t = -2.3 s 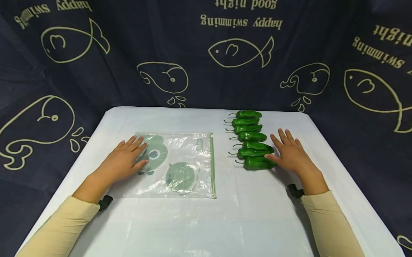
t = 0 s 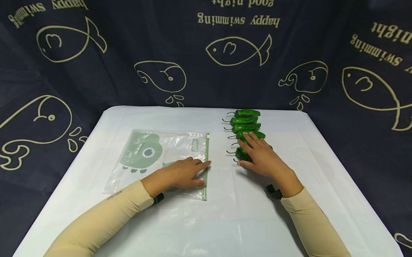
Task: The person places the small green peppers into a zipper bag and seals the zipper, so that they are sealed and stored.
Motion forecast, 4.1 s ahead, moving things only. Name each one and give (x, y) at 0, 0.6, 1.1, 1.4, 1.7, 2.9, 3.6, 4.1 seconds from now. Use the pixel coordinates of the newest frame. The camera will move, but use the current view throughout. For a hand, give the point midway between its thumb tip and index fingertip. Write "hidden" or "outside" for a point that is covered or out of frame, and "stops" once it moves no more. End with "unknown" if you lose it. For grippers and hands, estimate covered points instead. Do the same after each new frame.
left hand: (209, 174) (209, 176) (206, 175) (203, 176) stops

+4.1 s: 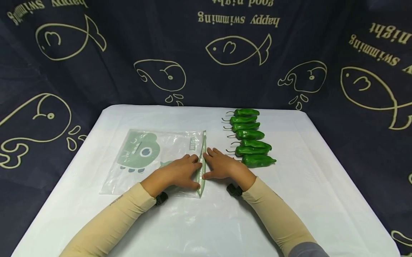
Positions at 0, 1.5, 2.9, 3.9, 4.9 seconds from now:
left hand: (201, 177) (193, 153) (192, 159) stops

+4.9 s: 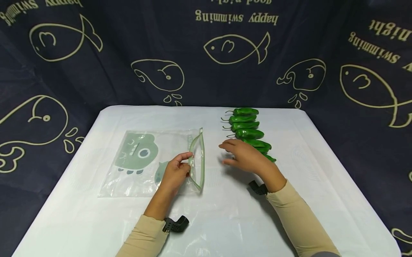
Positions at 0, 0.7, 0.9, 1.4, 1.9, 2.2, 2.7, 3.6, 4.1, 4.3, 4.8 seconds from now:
small green pepper: (265, 158) (265, 158) (265, 158) (256, 160) (256, 160) (255, 162) (255, 164) (247, 164) (239, 165) (236, 166) (225, 166)
right hand: (222, 156) (242, 157) (248, 157) (256, 159) (256, 162) (255, 164) (255, 166) (246, 167) (239, 168) (235, 169) (225, 171)

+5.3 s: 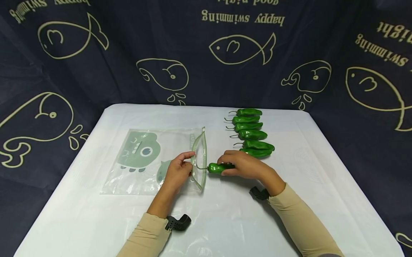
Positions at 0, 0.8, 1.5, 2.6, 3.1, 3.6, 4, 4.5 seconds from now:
small green pepper: (222, 168) (212, 171) (206, 176) (201, 181) (200, 181) (198, 182) (196, 182) (193, 183)
right hand: (220, 172) (209, 176) (203, 180) (207, 181) (207, 180) (207, 181) (203, 183) (200, 182)

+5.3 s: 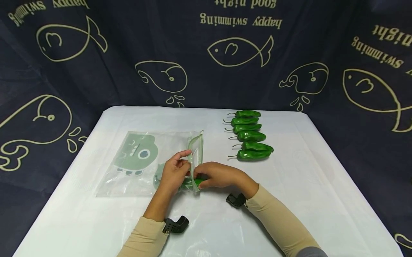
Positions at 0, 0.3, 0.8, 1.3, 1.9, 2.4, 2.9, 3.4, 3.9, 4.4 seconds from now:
right hand: (198, 186) (200, 185) (198, 183) (201, 183) (201, 183) (200, 184) (219, 165) (247, 156) (255, 156) (253, 158)

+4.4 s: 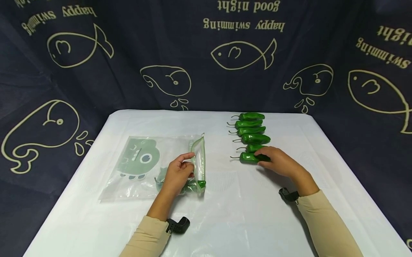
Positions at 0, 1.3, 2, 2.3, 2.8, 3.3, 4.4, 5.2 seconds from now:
small green pepper: (256, 158) (241, 162) (232, 162) (227, 163) (217, 168) (210, 171) (204, 175) (202, 175)
right hand: (258, 160) (243, 163) (235, 162) (231, 164) (220, 169) (212, 173) stops

